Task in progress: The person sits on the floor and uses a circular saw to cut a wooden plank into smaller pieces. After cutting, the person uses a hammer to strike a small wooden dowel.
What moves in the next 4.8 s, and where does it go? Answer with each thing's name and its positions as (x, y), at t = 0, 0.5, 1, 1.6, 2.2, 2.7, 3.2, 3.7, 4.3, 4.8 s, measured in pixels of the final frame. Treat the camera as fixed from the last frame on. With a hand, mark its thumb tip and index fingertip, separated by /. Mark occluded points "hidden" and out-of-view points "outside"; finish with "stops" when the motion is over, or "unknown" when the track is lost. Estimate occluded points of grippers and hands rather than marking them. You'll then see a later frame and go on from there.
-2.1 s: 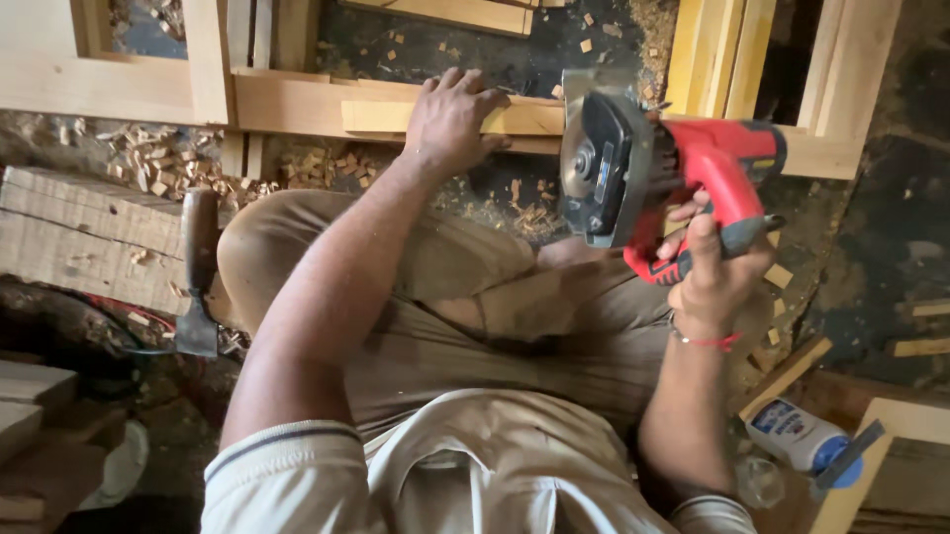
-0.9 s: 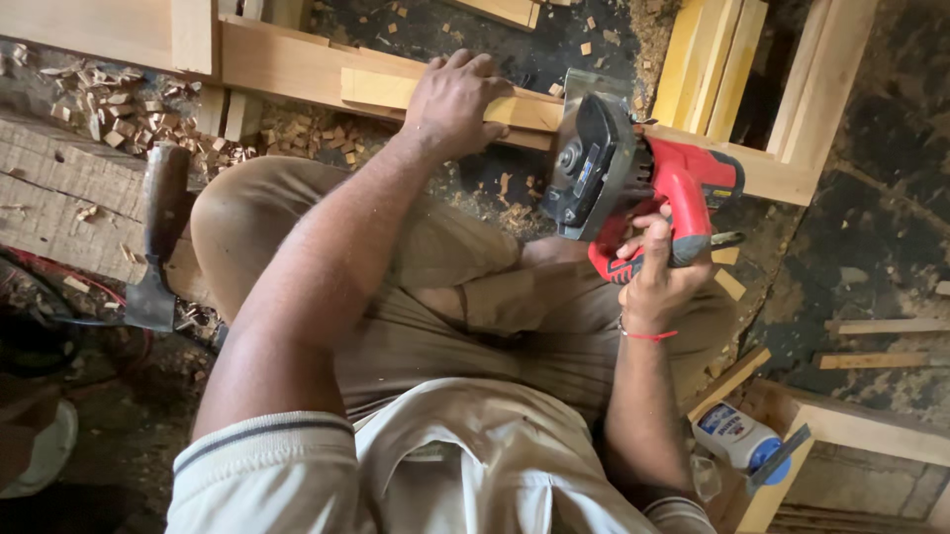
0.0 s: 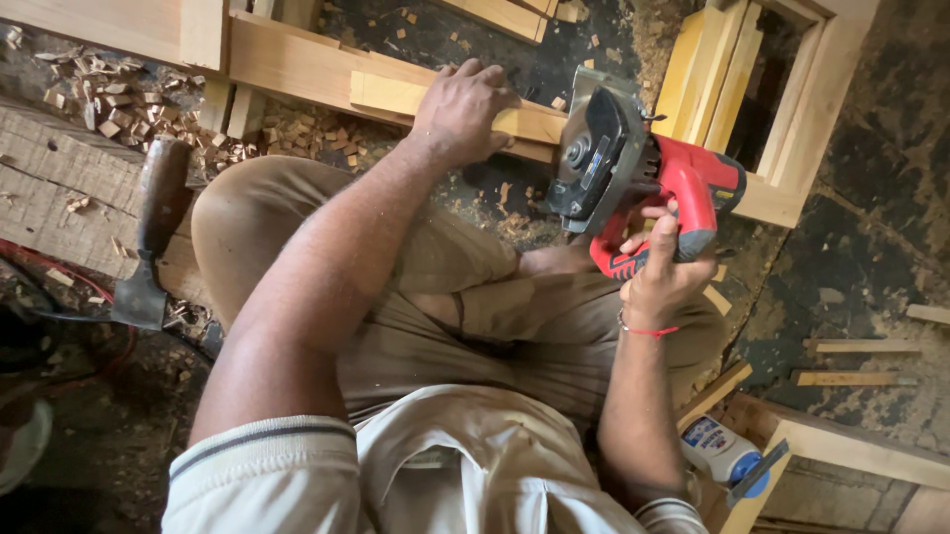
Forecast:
red and black circular saw: (638, 172) (646, 133) (729, 118) (751, 134) (762, 132) (759, 129) (764, 131) (752, 121) (645, 181) (620, 173)
short wooden strip: (459, 108) (457, 108) (455, 105) (467, 99) (499, 98) (514, 84) (513, 96) (519, 98) (523, 109) (525, 108)
left hand: (507, 147)/(514, 102) (508, 149)/(515, 107) (489, 141)/(496, 88) (486, 128)/(487, 73) (460, 124)/(462, 66) (493, 112)/(522, 62) (484, 119)/(504, 65) (473, 117)/(488, 73) (481, 127)/(499, 81) (475, 121)/(497, 87)
right hand: (669, 220)/(676, 206) (689, 169)/(701, 142) (791, 200)/(760, 156) (776, 210)/(753, 185) (783, 205)/(751, 193) (778, 206)/(750, 189) (781, 201)/(753, 190) (776, 195)/(752, 162) (675, 220)/(685, 202) (630, 220)/(636, 212)

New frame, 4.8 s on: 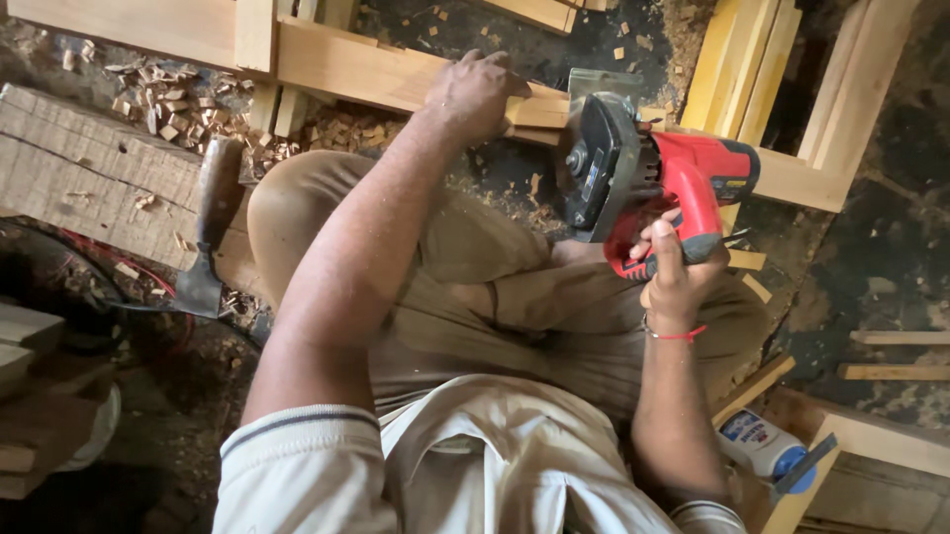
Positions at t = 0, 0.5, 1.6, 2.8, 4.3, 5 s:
red and black circular saw: (650, 175) (644, 170) (643, 159) (647, 158) (661, 158) (657, 184)
left hand: (502, 127)/(524, 93) (503, 132)/(525, 99) (503, 136)/(525, 104) (496, 122)/(531, 103) (487, 109)/(524, 94) (514, 138)/(527, 98)
right hand: (661, 223)/(667, 215) (662, 214)/(668, 205) (661, 204)/(668, 202) (666, 199)/(676, 187) (682, 197)/(688, 189) (677, 231)/(686, 217)

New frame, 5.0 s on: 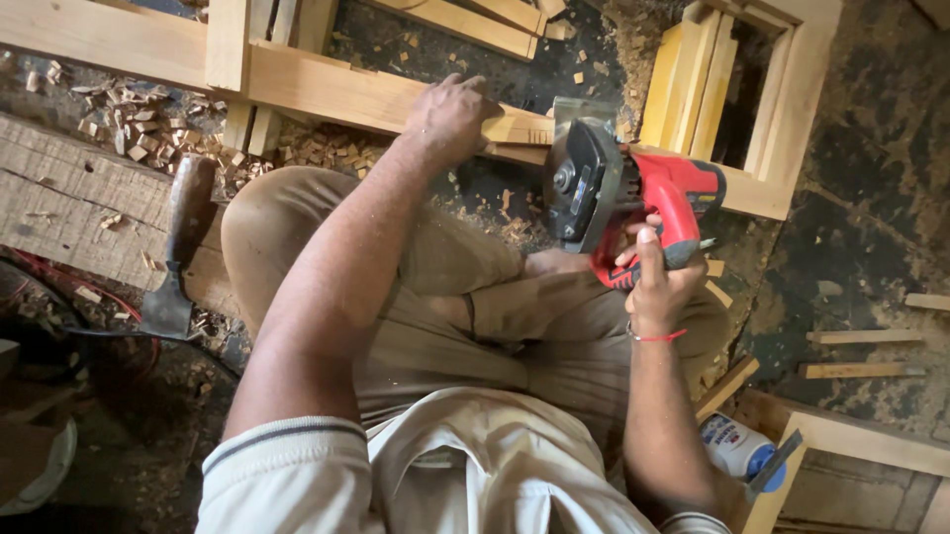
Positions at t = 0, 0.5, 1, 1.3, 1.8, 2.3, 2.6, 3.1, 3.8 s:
red and black circular saw: (626, 190) (629, 179) (630, 169) (633, 164) (647, 201) (684, 203) (658, 191) (628, 186) (620, 181)
short wooden strip: (520, 131) (528, 130) (526, 130) (525, 130) (531, 138) (537, 170) stops
left hand: (489, 150)/(500, 112) (489, 149)/(503, 111) (489, 151)/(503, 113) (488, 149)/(502, 112) (491, 158)/(492, 118) (531, 249)/(524, 241) (521, 253)/(519, 235) (526, 252)/(522, 256) (530, 255)/(525, 250)
right hand: (647, 233)/(654, 220) (653, 218)/(659, 209) (654, 207)/(660, 197) (653, 203)/(662, 192) (674, 240)/(682, 224) (733, 221)/(733, 206) (704, 205)/(709, 191) (663, 204)/(669, 196) (656, 211)/(660, 208)

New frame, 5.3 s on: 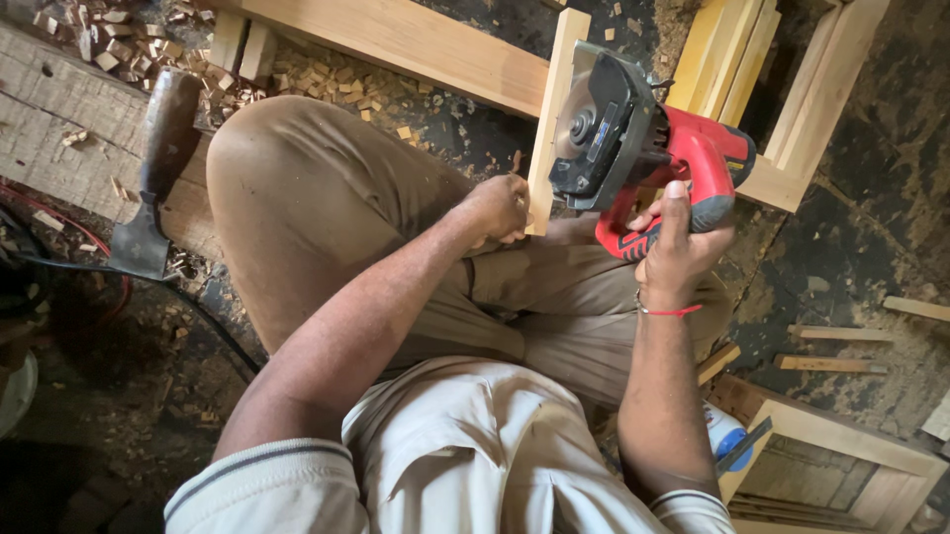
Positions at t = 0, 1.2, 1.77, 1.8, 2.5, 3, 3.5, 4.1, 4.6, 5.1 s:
red and black circular saw: (644, 145) (755, 104) (765, 114) (766, 114) (759, 112) (773, 126) (770, 119) (759, 116) (733, 148) (670, 179)
short wooden strip: (554, 122) (540, 106) (543, 60) (541, 58) (477, 82) (487, 57) (475, 27) (484, 46) (484, 58) (484, 64)
left hand: (529, 218)/(530, 206) (518, 173)/(516, 187) (528, 159)/(498, 144) (524, 157)/(496, 141) (437, 50)/(456, 29) (440, 60)/(458, 7) (504, 65)/(521, 18) (509, 90)/(527, 42) (525, 98)/(537, 50) (530, 107)/(537, 55)
right hand: (677, 183)/(681, 181) (784, 190)/(769, 171) (773, 185)/(752, 176) (771, 185)/(750, 177) (762, 185)/(746, 169) (777, 193)/(758, 165) (780, 195)/(758, 163) (767, 193)/(747, 169) (778, 225)/(778, 183) (687, 229)/(697, 207)

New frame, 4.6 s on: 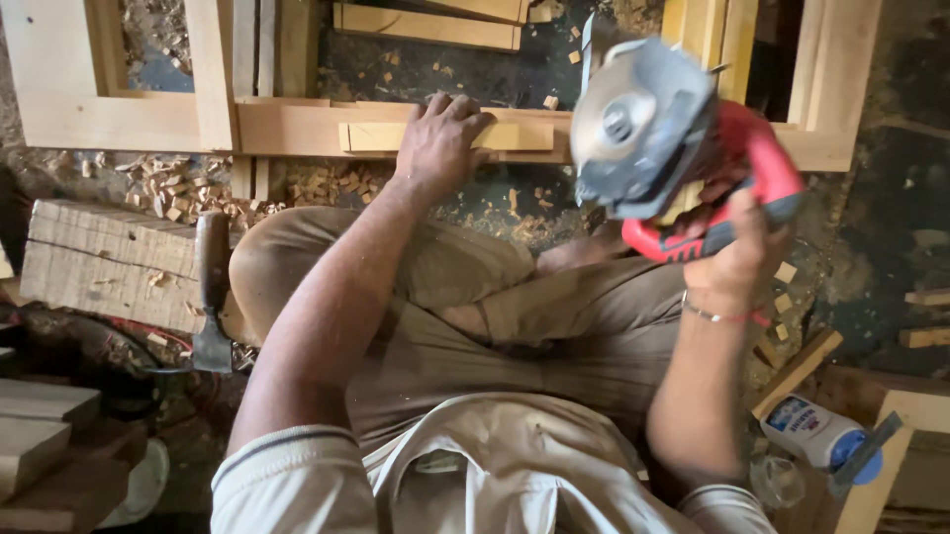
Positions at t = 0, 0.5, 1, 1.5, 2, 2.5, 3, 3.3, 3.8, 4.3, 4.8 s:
red and black circular saw: (675, 145) (631, 189) (628, 189) (626, 183) (627, 180) (626, 171) (620, 162) (616, 144) (700, 87) (750, 99) (752, 97)
short wooden strip: (447, 136) (454, 140) (455, 140) (456, 139) (456, 141) (456, 142) (454, 141) (457, 142) (456, 143) (471, 136) (473, 124)
right hand: (744, 207)/(742, 163) (660, 234)/(671, 208) (656, 231)/(665, 210) (653, 225)/(665, 205) (651, 218)/(664, 199) (650, 210)/(661, 193) (653, 199)/(665, 177) (652, 175)/(666, 146) (788, 131)/(747, 121) (791, 176)/(770, 160) (791, 174)/(768, 159)

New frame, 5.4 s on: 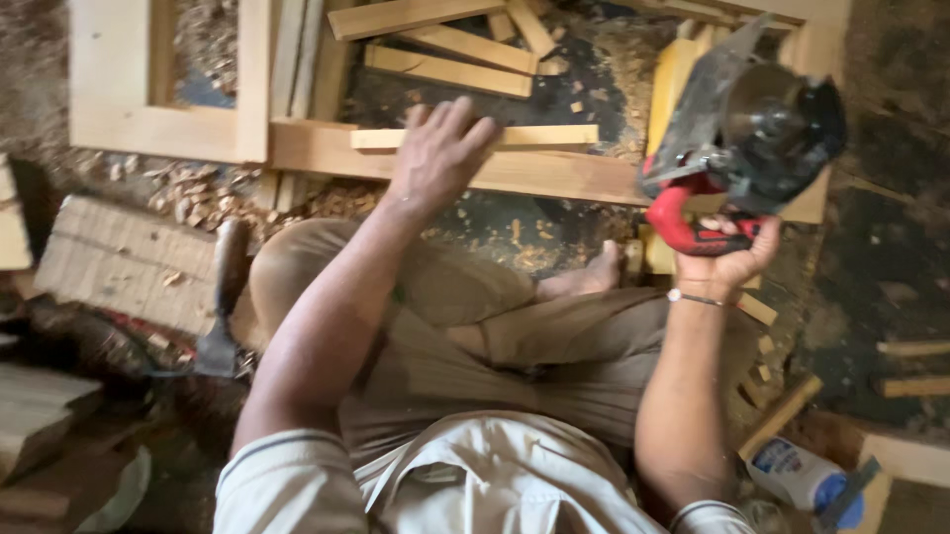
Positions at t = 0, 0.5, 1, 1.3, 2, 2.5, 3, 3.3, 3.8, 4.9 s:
red and black circular saw: (739, 141) (724, 136) (745, 145) (741, 141) (746, 137) (757, 152) (753, 148) (733, 153) (651, 220) (635, 211)
short wooden strip: (475, 138) (460, 104) (439, 103) stops
long wooden strip: (254, 56) (254, 56) (255, 32) (256, 11) (406, 70) (423, 147) (392, 148) (393, 143) (410, 157) (403, 155)
left hand: (491, 149)/(493, 131) (445, 114)/(492, 80) (287, 55)/(209, 5) (284, 18)/outside (444, 66)/(407, 23) (472, 180)/(461, 148) (502, 180)/(502, 138) (502, 179)/(503, 138) (511, 187)/(509, 148) (506, 185)/(512, 151)
right hand: (780, 211)/(756, 201) (769, 203)/(746, 199) (781, 215)/(756, 205) (781, 212)/(756, 204) (781, 205)/(756, 201) (797, 224)/(766, 206) (791, 215)/(762, 205) (801, 216)/(763, 207) (672, 256)/(687, 236) (657, 250)/(668, 237)

